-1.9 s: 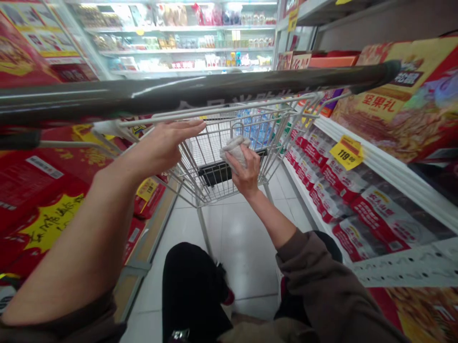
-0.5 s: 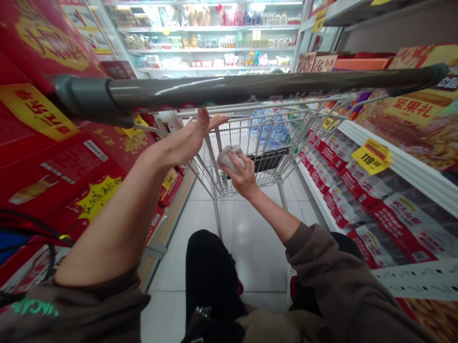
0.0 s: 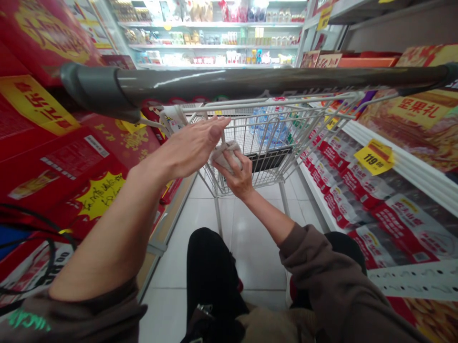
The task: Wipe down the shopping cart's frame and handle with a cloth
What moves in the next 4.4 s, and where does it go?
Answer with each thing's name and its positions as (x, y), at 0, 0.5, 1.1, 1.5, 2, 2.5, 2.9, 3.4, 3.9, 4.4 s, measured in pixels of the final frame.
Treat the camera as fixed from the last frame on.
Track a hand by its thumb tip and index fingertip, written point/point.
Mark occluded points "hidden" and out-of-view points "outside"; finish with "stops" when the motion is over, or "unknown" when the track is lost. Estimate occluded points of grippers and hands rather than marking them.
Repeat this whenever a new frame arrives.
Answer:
light grey cloth: (225, 154) (212, 157) (224, 158) (234, 165) (231, 164) (232, 162) (233, 167) (227, 171) (228, 174) (237, 178)
metal shopping cart: (247, 139) (247, 137) (249, 133) (252, 135) (251, 136) (253, 135) stops
left hand: (220, 125)/(231, 121) (206, 120)/(222, 127) (192, 137)/(222, 136) (207, 175)/(224, 157) (205, 172)/(216, 156) (216, 163)/(224, 157) (216, 164)/(224, 157) (222, 157)/(224, 160) (224, 159)/(226, 162) (227, 172)/(228, 161)
right hand: (220, 169)/(211, 159) (209, 173)/(200, 167) (221, 175)/(212, 171) (231, 177)/(221, 171) (228, 177)/(218, 170) (226, 179)/(220, 173) (230, 182)/(222, 177) (225, 186)/(216, 181) (222, 191)/(213, 187) (234, 186)/(228, 184)

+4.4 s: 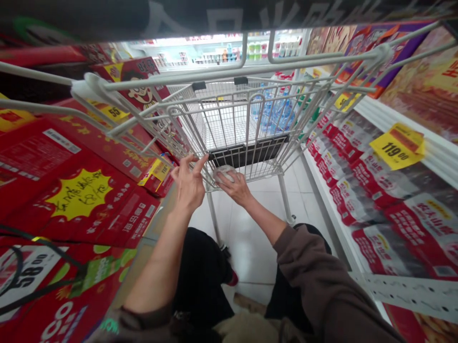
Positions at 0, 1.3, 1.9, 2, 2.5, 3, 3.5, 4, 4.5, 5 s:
light grey cloth: (224, 174) (249, 163) (252, 164) (254, 156) (263, 149) (268, 150) (276, 158) (292, 150) (306, 138) (316, 135)
metal shopping cart: (236, 122) (233, 122) (241, 118) (240, 119) (242, 119) (241, 119) (246, 117) (250, 115) (254, 116) (257, 116)
left hand: (197, 173)/(207, 157) (213, 172)/(217, 158) (235, 155)/(234, 142) (236, 155)/(234, 142) (236, 154)/(234, 142) (237, 156)/(234, 142) (238, 155)/(234, 143) (263, 146)/(256, 131) (264, 150)/(255, 136) (264, 155)/(256, 134)
right hand: (221, 184)/(215, 181) (248, 172)/(237, 167) (250, 173)/(242, 168) (252, 170)/(243, 165) (259, 165)/(249, 159) (266, 164)/(257, 159) (277, 163)/(268, 159) (288, 160)/(281, 151) (299, 157)/(293, 144) (308, 151)/(300, 139)

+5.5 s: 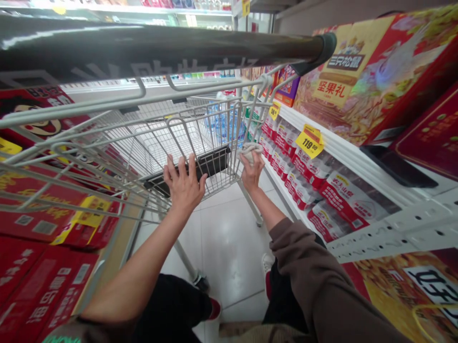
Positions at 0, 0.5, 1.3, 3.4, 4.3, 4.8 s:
light grey cloth: (250, 152) (243, 170) (224, 170) (135, 67) outside (203, 66)
metal shopping cart: (182, 138) (182, 139) (174, 141) (68, 196) (50, 186) (123, 153)
right hand: (247, 163)/(239, 156) (244, 177)/(237, 168) (226, 180)/(216, 170) (175, 101)/(80, 9) unknown

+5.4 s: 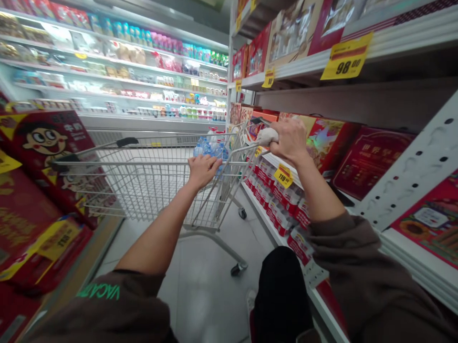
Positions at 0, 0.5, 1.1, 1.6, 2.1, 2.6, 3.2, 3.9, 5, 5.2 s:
light grey cloth: (267, 137) (280, 133) (242, 157) (260, 151) (304, 150) (274, 170) (274, 161) (258, 181) (241, 203) (233, 203)
metal shopping cart: (175, 181) (173, 182) (170, 186) (176, 184) (184, 177) (183, 178) (187, 173) (173, 187) stops
left hand: (219, 161)/(215, 170) (230, 164)/(227, 172) (225, 170)/(225, 174) (239, 168)/(237, 172) (241, 168)/(233, 173) (240, 167)/(232, 173) (241, 170)/(242, 164) (231, 178)/(237, 172) (236, 201)/(230, 200) (223, 192)/(216, 192)
right hand: (272, 141)/(270, 134) (285, 135)/(282, 131) (239, 170)/(231, 160) (254, 173)/(244, 163) (290, 162)/(295, 146) (274, 177)/(274, 164) (263, 175)/(261, 158) unknown

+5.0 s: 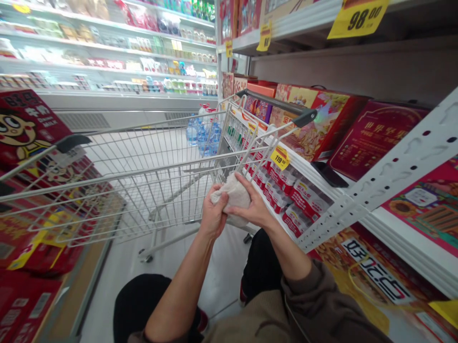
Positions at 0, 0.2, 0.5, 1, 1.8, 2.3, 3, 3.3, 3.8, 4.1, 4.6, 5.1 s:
light grey cloth: (233, 193) (225, 195) (218, 199) (226, 191) (244, 143) (239, 144) (213, 156) (250, 145) (239, 151) (220, 156) (258, 144) (233, 150)
left hand: (228, 193)/(222, 190) (213, 185)/(207, 184) (205, 191)/(208, 179) (204, 192)/(199, 170) (182, 173)/(167, 181) (193, 172)/(177, 180) (179, 168)/(174, 179) (181, 166)/(176, 179) (177, 168)/(175, 180) (182, 168)/(181, 179) (187, 168)/(186, 178) (190, 174)/(185, 181)
right hand: (224, 209)/(232, 173) (221, 211)/(230, 171) (227, 196)/(213, 185) (213, 205)/(227, 173) (235, 145)/(238, 135) (237, 152)/(233, 137) (221, 169)/(211, 150) (245, 160)/(247, 137) (242, 165)/(236, 145) (223, 170)/(220, 149) (261, 152)/(256, 136) (237, 157)/(230, 144)

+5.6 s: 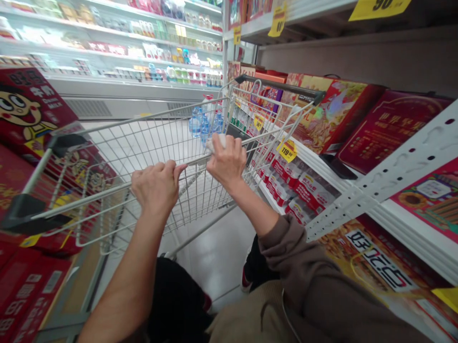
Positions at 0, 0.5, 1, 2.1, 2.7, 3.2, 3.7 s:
light grey cloth: (217, 143) (245, 133) (204, 149) (222, 145) (214, 149) (160, 178) (111, 202)
metal shopping cart: (179, 167) (179, 166) (181, 165) (181, 168) (176, 169) (176, 171) (168, 172)
left hand: (183, 165)/(174, 174) (144, 181)/(133, 193) (161, 178)/(152, 193) (141, 195)/(145, 196) (129, 199)/(127, 208) (58, 215)/(93, 193) (30, 233)/(58, 198)
right hand: (218, 154)/(217, 135) (246, 143)/(245, 126) (211, 160)/(204, 142) (224, 156)/(222, 139) (219, 164)/(214, 144) (172, 190)/(157, 170) (123, 218)/(98, 195)

